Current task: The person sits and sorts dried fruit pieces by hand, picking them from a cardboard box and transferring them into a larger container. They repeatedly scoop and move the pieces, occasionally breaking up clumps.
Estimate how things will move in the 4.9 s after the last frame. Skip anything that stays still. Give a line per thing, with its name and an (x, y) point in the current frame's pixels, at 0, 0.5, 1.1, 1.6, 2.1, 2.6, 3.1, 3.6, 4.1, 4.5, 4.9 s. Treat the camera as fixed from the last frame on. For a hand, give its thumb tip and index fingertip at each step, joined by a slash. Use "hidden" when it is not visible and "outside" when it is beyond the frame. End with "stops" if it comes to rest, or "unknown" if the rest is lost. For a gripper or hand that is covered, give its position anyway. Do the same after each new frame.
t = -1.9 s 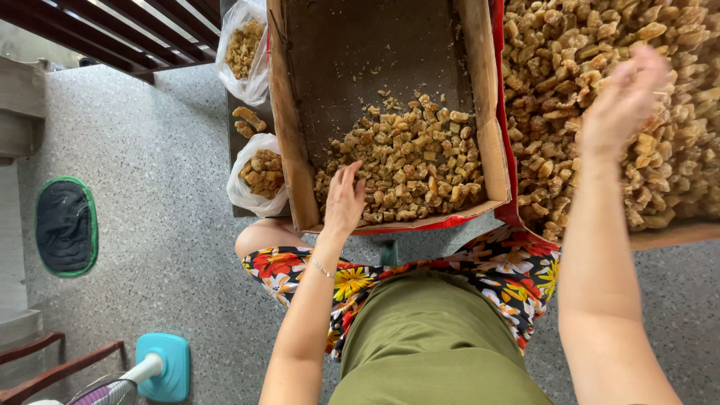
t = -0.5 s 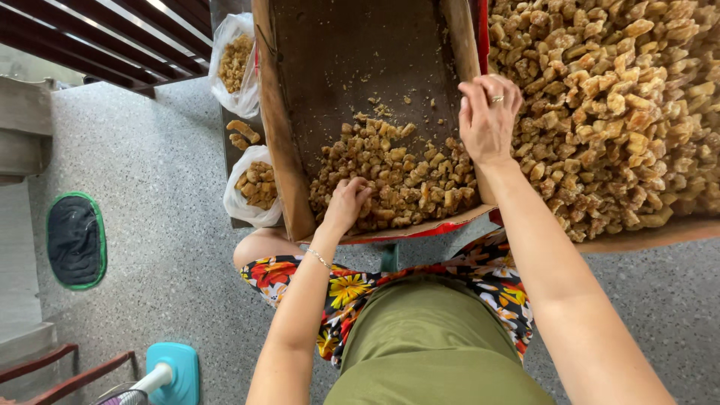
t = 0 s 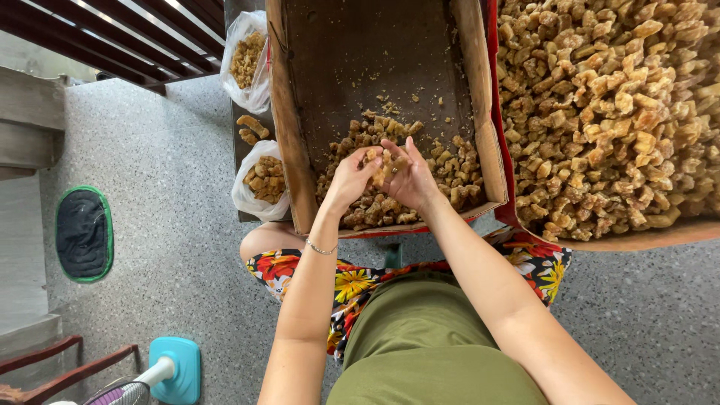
handful of dried fruit pieces: (387, 166) (394, 165) (400, 162) (401, 162) (401, 163) (394, 170) (406, 159) (419, 153) (414, 153) (401, 163) (398, 165)
left hand: (379, 159)/(380, 151) (379, 171)/(383, 148) (393, 180)/(395, 161) (391, 179)/(397, 161) (396, 183)/(396, 170) (373, 156)/(368, 154) (379, 158)/(381, 143) (378, 161)/(365, 135) (364, 170)/(362, 160) (382, 155)/(388, 138) (374, 154)/(385, 138)
right hand: (412, 138)/(383, 143) (416, 135)/(383, 140) (425, 132)/(387, 134) (417, 134)/(383, 136) (414, 133)/(390, 138) (391, 152)/(378, 151) (418, 136)/(398, 133) (428, 136)/(419, 126) (432, 130)/(409, 125) (421, 133)/(388, 136) (414, 136)/(379, 145)

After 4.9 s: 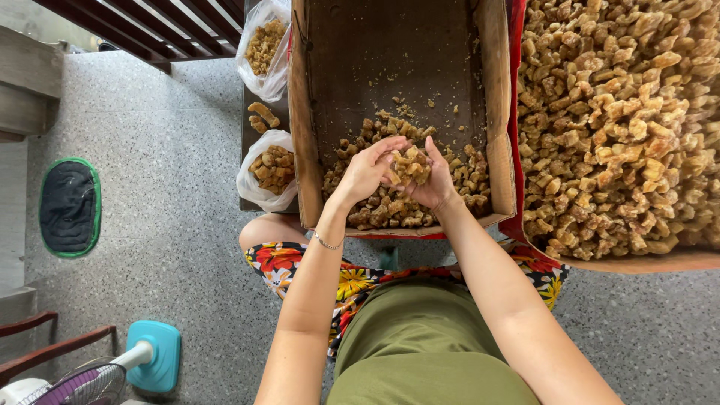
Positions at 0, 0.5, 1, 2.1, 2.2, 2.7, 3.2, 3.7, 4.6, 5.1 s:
small heap of dried fruit pieces: (404, 179) (404, 179) (404, 179) (404, 179) (404, 179) (394, 167) (396, 164) (389, 167) (389, 173) (389, 173)
left hand: (391, 152)/(404, 136) (368, 154)/(368, 127) (380, 155)/(384, 137) (386, 173)/(388, 155) (433, 177)/(438, 153) (492, 201)/(484, 143) (420, 193)/(436, 168) (478, 202)/(492, 202) (367, 165)/(366, 158) (360, 162)/(363, 140)
right hand: (431, 137)/(395, 143) (428, 137)/(401, 135) (424, 140)/(401, 137) (570, 83)/(580, 70) (502, 100)/(497, 93) (507, 102)/(516, 90) (506, 103)/(513, 92) (511, 104)/(512, 94) (494, 109)/(489, 107) (425, 139)/(416, 139)

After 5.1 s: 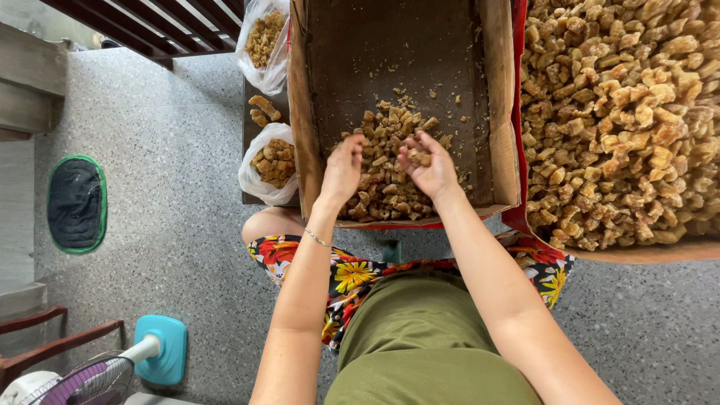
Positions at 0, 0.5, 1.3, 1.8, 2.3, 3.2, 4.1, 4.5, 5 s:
handful of dried fruit pieces: (420, 156) (425, 152) (402, 161) (404, 163) (403, 167) (429, 151) (415, 156) stops
left hand: (360, 158)/(363, 136) (376, 181)/(377, 168) (387, 148)/(388, 135) (393, 140)/(396, 127) (386, 131)/(387, 117) (390, 182)/(390, 164) (388, 136)/(392, 130) (399, 142)/(399, 122) (369, 137)/(382, 130)
right hand: (425, 134)/(417, 134) (422, 139)/(423, 128) (422, 128)/(394, 135) (421, 127)/(388, 141) (416, 131)/(385, 145) (437, 145)/(429, 122) (429, 131)/(404, 129) (429, 129)/(403, 132) (438, 125)/(405, 126)

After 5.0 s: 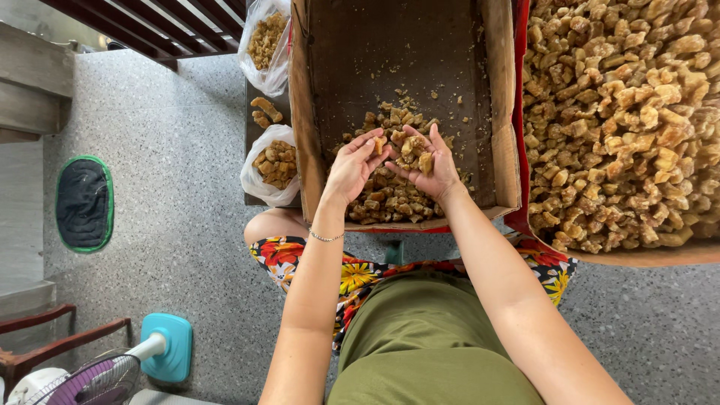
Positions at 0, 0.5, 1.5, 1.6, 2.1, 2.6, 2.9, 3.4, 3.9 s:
handful of dried fruit pieces: (414, 154) (416, 152) (422, 153) (420, 153) (417, 155) (417, 154) (418, 152) (468, 126) hidden
left hand: (368, 138)/(381, 131) (391, 150)/(391, 131) (369, 172)/(373, 160) (367, 164)/(368, 149) (405, 151)/(412, 132) (392, 152)/(411, 124) (366, 169)/(371, 148) (364, 179)/(366, 164) (361, 179)/(357, 157)
right hand: (438, 125)/(405, 127) (437, 127)/(410, 127) (434, 132)/(422, 129) (439, 130)/(420, 128) (440, 126)/(408, 126) (440, 128)/(409, 129) (433, 131)/(416, 124) (485, 106)/(476, 105) outside

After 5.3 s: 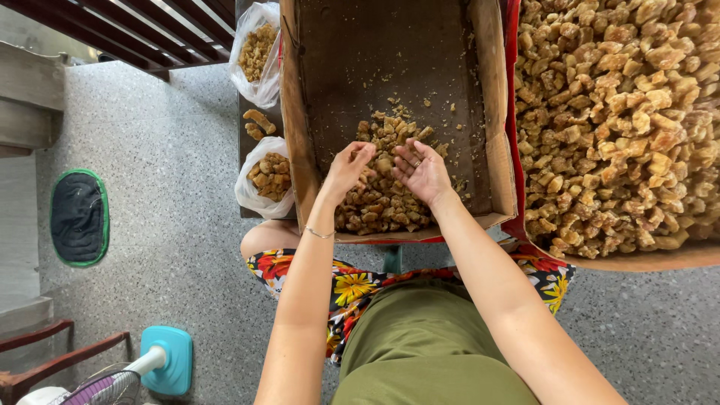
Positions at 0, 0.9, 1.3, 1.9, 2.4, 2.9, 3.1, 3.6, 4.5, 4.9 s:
handful of dried fruit pieces: hidden (400, 167) (400, 167) (397, 158) (414, 153) (407, 156) (399, 161) (403, 167) (417, 160) (573, 88)
left hand: (369, 147)/(373, 150) (381, 165)/(380, 154) (385, 168)/(379, 159) (370, 145)/(386, 143) (364, 190)/(359, 170) (350, 169)/(357, 157) (361, 163)/(367, 151) (387, 159)/(402, 146) (356, 203)/(338, 175) (377, 231)/(352, 184)
right hand: (418, 144)/(411, 142) (421, 135)/(391, 142) (415, 141)/(387, 148) (413, 141)/(394, 144) (422, 137)/(412, 134) (427, 133)/(404, 130) (423, 134)/(395, 135) (429, 134)/(393, 136) (425, 135)/(412, 137) (609, 59)/(585, 60)

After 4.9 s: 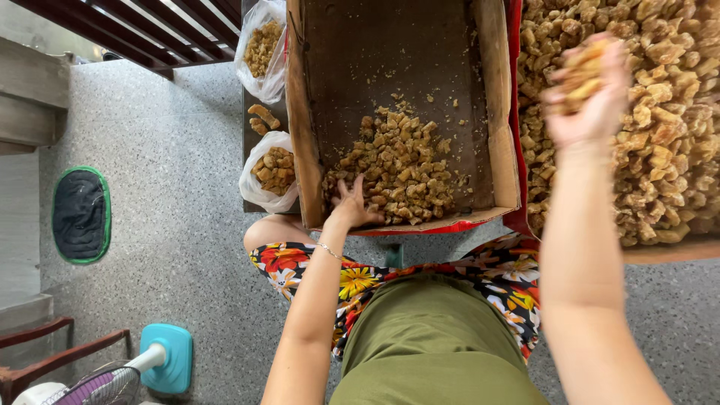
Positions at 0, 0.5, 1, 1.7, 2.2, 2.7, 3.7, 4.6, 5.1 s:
handful of dried fruit pieces: hidden hidden hidden (419, 150) (416, 150) (416, 148) (429, 147) (437, 144) (440, 141)
small heap of dried fruit pieces: (394, 169) (394, 169) (394, 169) (394, 169) (394, 169) (394, 169) (391, 157) (393, 150) (397, 146)
left hand: (382, 222)/(358, 175) (370, 155)/(372, 138) (397, 182)/(394, 150) (390, 137)/(390, 114) (388, 139)/(385, 120) (356, 202)/(346, 186) (343, 168)/(340, 167) (411, 216)/(402, 183) (399, 165)/(393, 149)
right hand: (620, 46)/(595, 48) (610, 74)/(632, 48) (441, 130)/(438, 128) (436, 125)/(407, 122) (436, 126)/(409, 121) (437, 123)/(414, 121) (449, 125)/(431, 124) (462, 121)/(442, 122) (465, 121)/(445, 120)

